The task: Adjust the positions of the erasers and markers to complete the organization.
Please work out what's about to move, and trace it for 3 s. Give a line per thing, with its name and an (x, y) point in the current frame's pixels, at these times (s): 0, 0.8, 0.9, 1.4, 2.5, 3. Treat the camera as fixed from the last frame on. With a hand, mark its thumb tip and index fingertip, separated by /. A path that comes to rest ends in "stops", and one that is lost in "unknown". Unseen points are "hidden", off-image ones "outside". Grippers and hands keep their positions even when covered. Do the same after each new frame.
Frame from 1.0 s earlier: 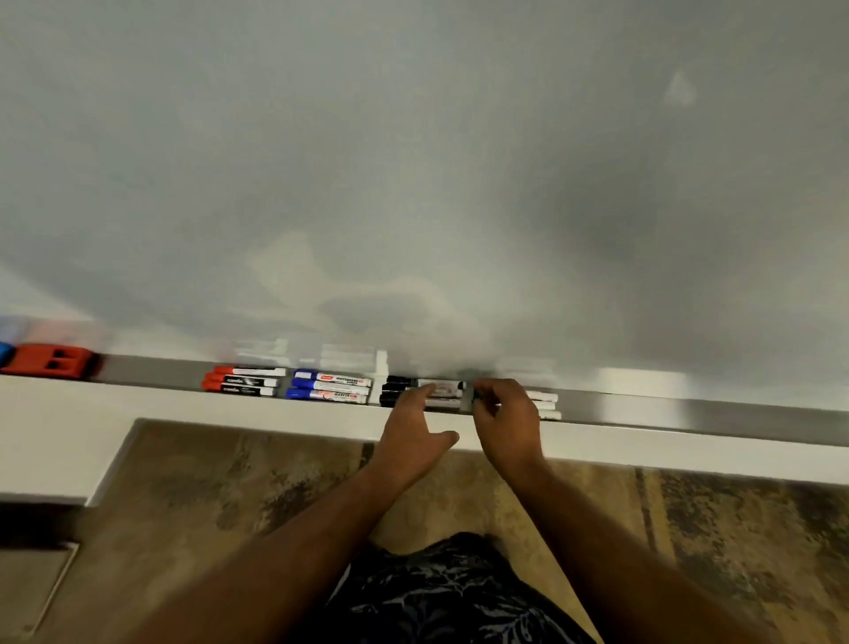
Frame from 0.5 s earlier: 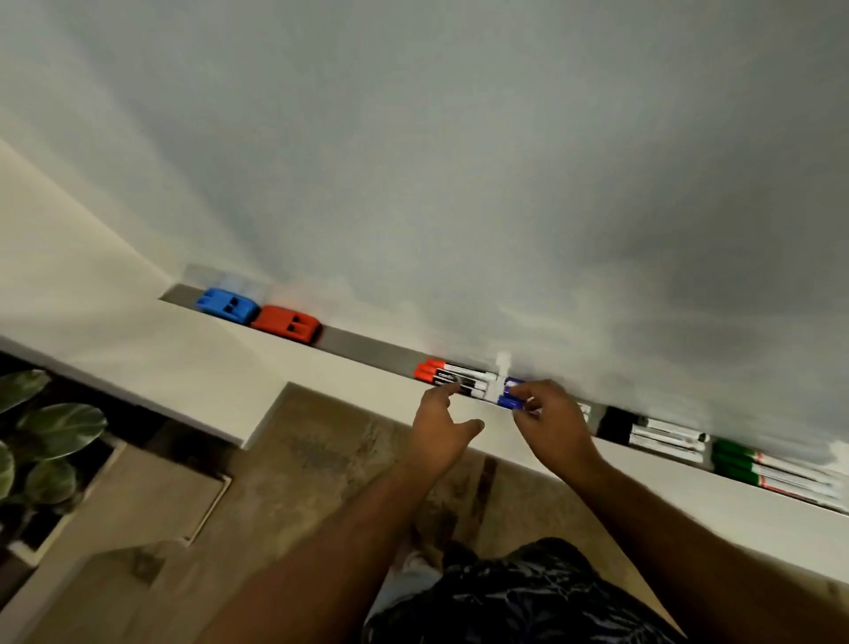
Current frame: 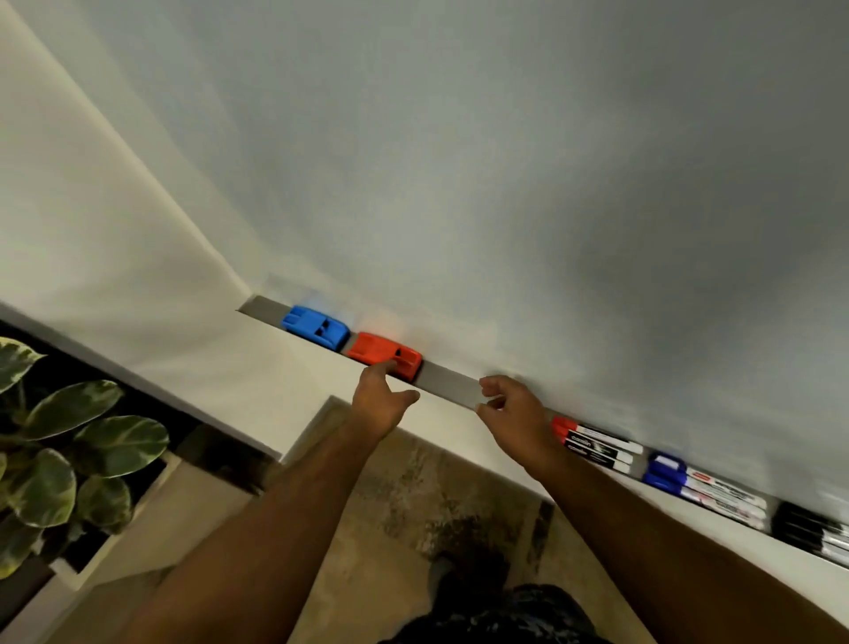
red whiteboard eraser: (385, 355) (385, 354) (398, 358) (484, 391) (474, 384) (474, 384)
blue whiteboard eraser: (316, 327) (316, 327) (316, 327) (316, 327) (323, 333) (384, 353)
left hand: (414, 392)/(394, 361) (374, 354)/(365, 338) (380, 355)/(369, 340) (454, 392)/(457, 373) (311, 316)/(296, 313) (354, 331)/(351, 324)
right hand: (477, 408)/(478, 385) (391, 387)/(397, 361) (404, 391)/(410, 363) (488, 419)/(498, 397) (318, 354)/(336, 332) (378, 370)/(390, 344)

